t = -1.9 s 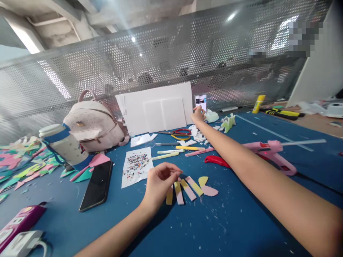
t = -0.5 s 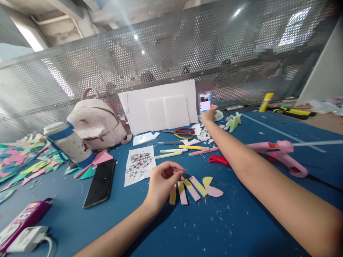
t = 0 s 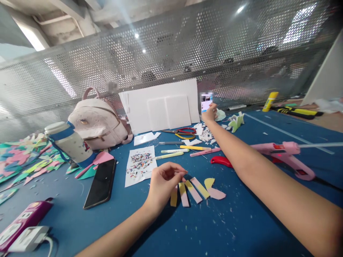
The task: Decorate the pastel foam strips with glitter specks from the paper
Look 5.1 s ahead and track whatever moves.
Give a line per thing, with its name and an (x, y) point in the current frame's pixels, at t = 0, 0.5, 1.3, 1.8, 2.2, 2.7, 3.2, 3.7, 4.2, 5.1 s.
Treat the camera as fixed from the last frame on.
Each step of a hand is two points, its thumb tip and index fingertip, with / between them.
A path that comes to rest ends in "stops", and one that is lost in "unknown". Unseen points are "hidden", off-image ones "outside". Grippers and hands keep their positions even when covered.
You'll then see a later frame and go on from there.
left hand: (185, 172)/(185, 173) (186, 172)/(185, 172) (186, 171)/(185, 172) (186, 171)/(185, 172) (186, 172)/(185, 173) (186, 172)/(185, 173) (181, 167)/(181, 166) (178, 165)/(176, 163) stops

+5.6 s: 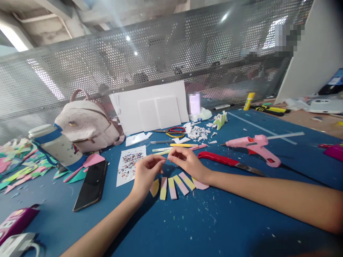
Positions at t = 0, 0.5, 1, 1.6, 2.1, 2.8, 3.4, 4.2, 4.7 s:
left hand: (166, 160)/(166, 160) (166, 159)/(164, 163) (166, 160)/(165, 164) (165, 159)/(164, 162) (164, 158)/(163, 162) (165, 158)/(163, 162) (163, 157)/(162, 160) stops
right hand: (167, 156)/(170, 161) (169, 154)/(169, 157) (169, 155)/(171, 157) (167, 158)/(172, 158) (169, 157)/(175, 157) (169, 154)/(175, 156) (166, 161)/(168, 158) (165, 164)/(165, 165) (167, 159)/(169, 159)

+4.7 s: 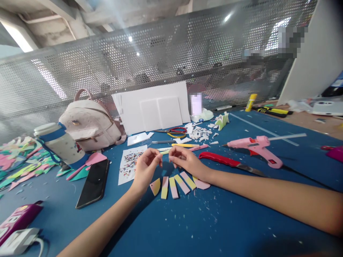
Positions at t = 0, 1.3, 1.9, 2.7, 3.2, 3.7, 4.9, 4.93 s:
left hand: (163, 154)/(162, 158) (164, 155)/(164, 169) (163, 154)/(161, 168) (165, 156)/(162, 169) (165, 156)/(162, 168) (164, 155)/(162, 168) (159, 153)/(160, 167) (159, 153)/(159, 167)
right hand: (168, 158)/(171, 159) (167, 158)/(171, 160) (166, 163)/(171, 160) (170, 165)/(170, 163) (170, 165)/(170, 162) (169, 164)/(169, 162) stops

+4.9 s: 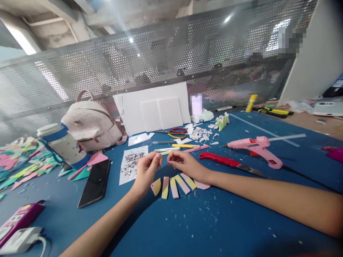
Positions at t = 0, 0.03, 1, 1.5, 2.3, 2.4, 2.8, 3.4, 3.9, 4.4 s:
left hand: (160, 153)/(160, 167) (160, 153)/(160, 167) (156, 150)/(157, 163) (152, 147)/(154, 159) (150, 147)/(153, 154) (150, 147)/(153, 154) (150, 147)/(153, 153) (151, 147)/(154, 153) (152, 148)/(155, 152) (157, 152)/(159, 149)
right hand: (167, 163)/(169, 164) (167, 162)/(169, 164) (169, 162)/(171, 164) (169, 160)/(173, 163) (171, 157)/(175, 160) (171, 156)/(175, 159) (173, 153)/(175, 158) (174, 149)/(177, 155) (175, 142)/(177, 146) (181, 136)/(182, 140)

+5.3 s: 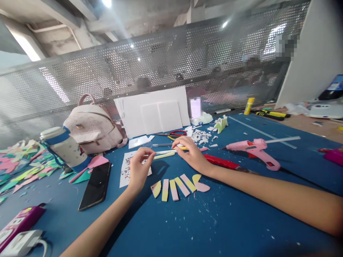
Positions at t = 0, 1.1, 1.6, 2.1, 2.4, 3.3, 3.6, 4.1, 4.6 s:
left hand: (155, 153)/(155, 156) (145, 153)/(146, 153) (136, 160)/(136, 161) (139, 160)/(140, 162) (138, 160)/(140, 161) stops
right hand: (175, 147)/(173, 149) (171, 155)/(173, 156) stops

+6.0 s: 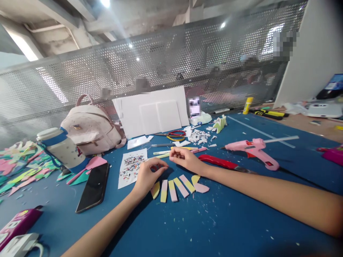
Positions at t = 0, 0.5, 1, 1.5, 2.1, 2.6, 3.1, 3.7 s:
left hand: (166, 167)/(169, 167) (163, 165)/(164, 165) (162, 164)/(163, 165) (162, 164)/(162, 162) (162, 165)/(163, 163) (163, 166)/(164, 164) (163, 165)/(164, 164) (144, 153)/(144, 156)

